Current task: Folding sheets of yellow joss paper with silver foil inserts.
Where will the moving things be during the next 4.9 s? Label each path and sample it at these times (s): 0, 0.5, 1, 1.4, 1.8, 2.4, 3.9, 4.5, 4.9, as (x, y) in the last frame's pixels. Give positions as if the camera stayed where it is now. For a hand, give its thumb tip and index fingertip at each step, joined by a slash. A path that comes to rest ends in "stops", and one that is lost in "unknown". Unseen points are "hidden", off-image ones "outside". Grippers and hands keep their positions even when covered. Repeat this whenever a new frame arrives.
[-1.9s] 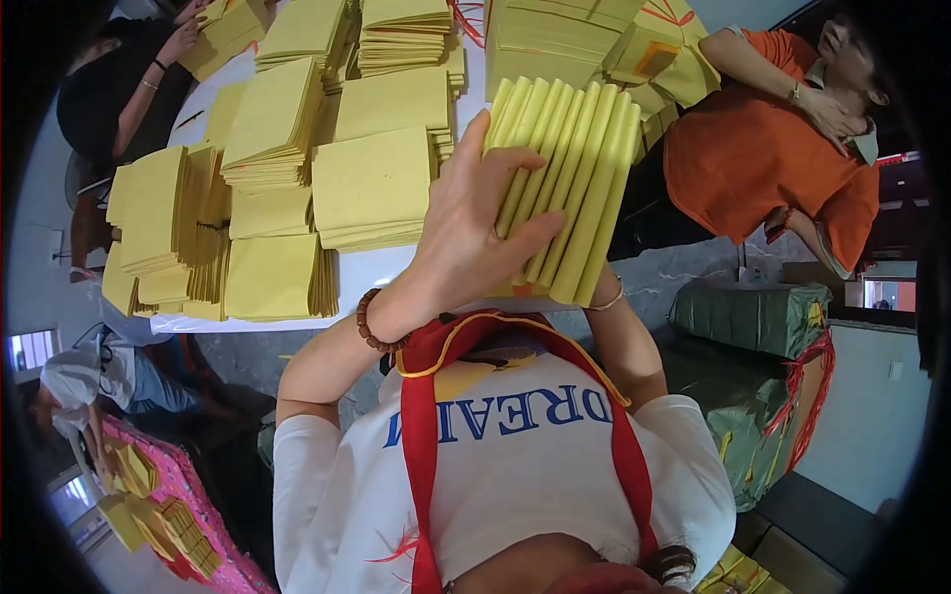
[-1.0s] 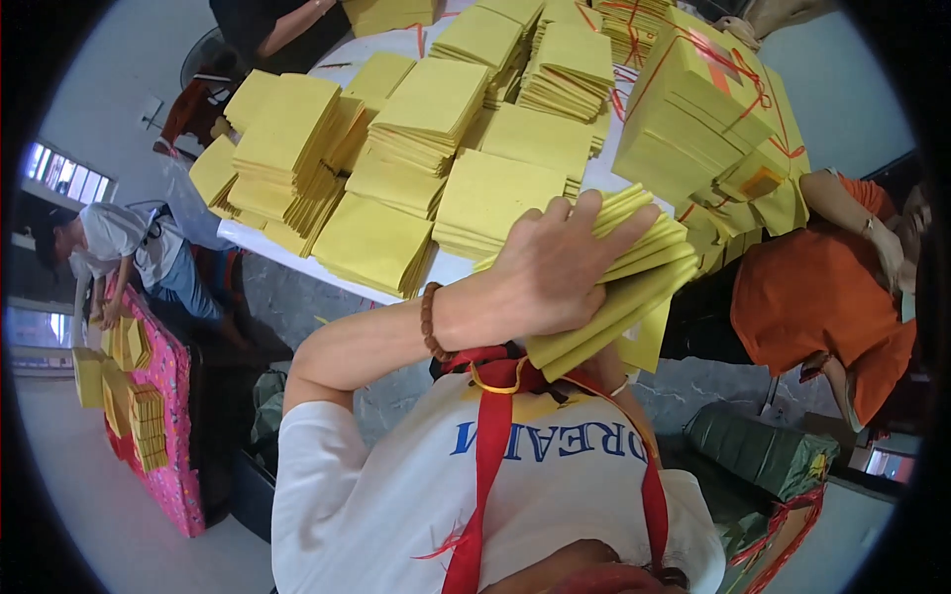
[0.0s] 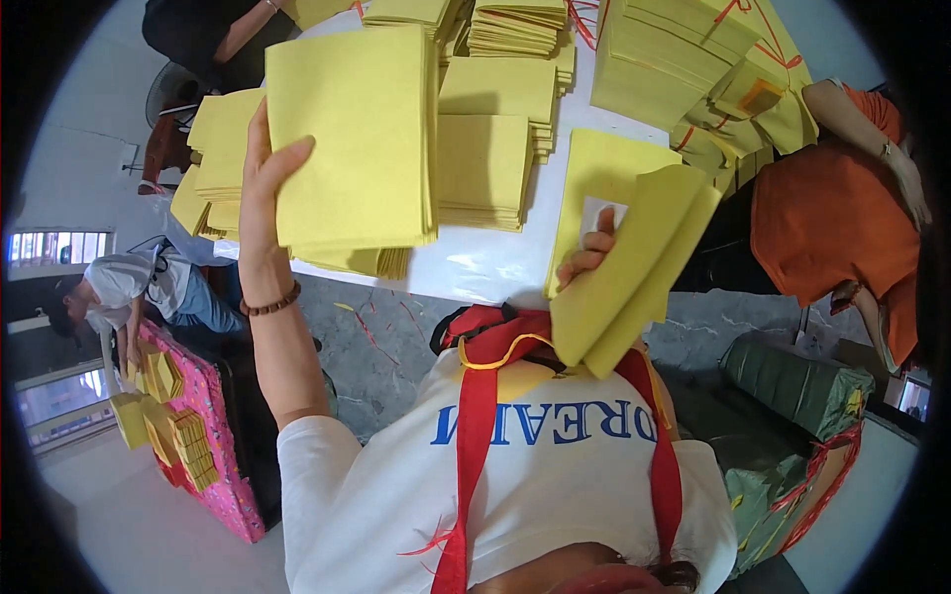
thick bundle of folded yellow joss paper: (352, 138) (496, 94) (497, 86) (492, 84) (490, 92) stops
thin bundle of folded yellow joss paper: (636, 270) (644, 247) (662, 193) (703, 204) (668, 201) (682, 229) (619, 192) (599, 205) (506, 263)
left hand: (317, 144)/(302, 89) (471, 81)/(460, 59) (478, 78)/(475, 68) (480, 63)/(451, 36) (661, 185)/(631, 120) (629, 201)/(635, 168) (587, 203)/(553, 156) (548, 219)/(515, 173) (463, 281)/(438, 240)
right hand: (631, 245)/(602, 209) (648, 243)/(624, 217) (669, 210)/(644, 183) (711, 223)/(687, 192) (687, 214)/(680, 187) (701, 271)/(709, 240) (665, 212)/(650, 195) (634, 236)/(638, 197) (609, 264)/(602, 214)

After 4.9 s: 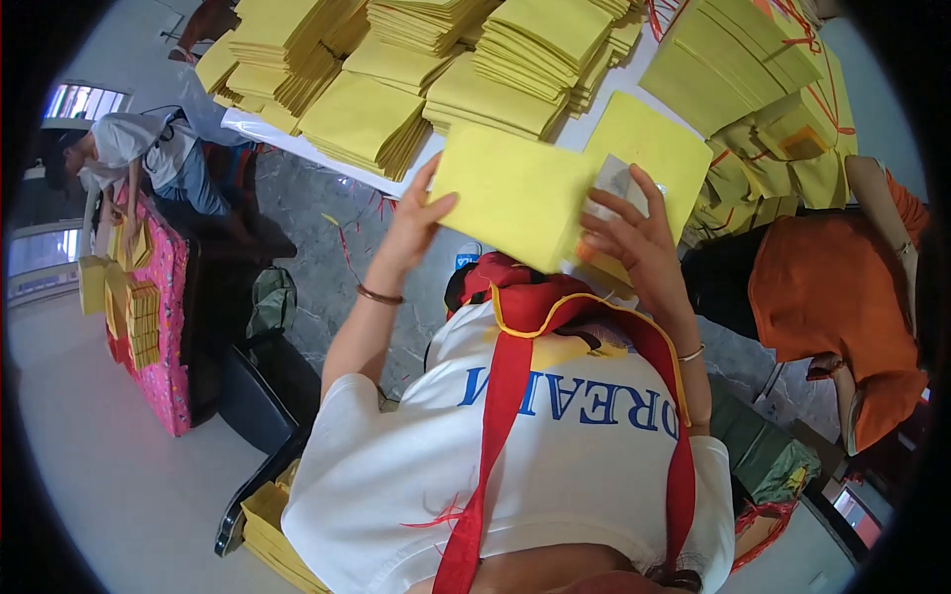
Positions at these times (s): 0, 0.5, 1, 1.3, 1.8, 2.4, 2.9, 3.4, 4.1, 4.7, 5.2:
thin bundle of folded yellow joss paper: (510, 195) (476, 184) stops
stack of yellow sheets with silver foil: (639, 181) (639, 181) (639, 181) (639, 181) (639, 181) (632, 194) (645, 203) (660, 207) (663, 211) stops
left hand: (460, 194)/(449, 151) (430, 184)/(421, 146) (518, 226)/(521, 182) unknown
right hand: (617, 217)/(623, 173) (645, 216)/(637, 188) (655, 212)/(646, 187) (666, 211)/(655, 188) (725, 216)/(721, 195) (691, 219)/(662, 205) (693, 225)/(667, 210) (660, 248)/(681, 210) (624, 258)/(631, 224) (637, 258)/(633, 232) (643, 308)/(644, 249)

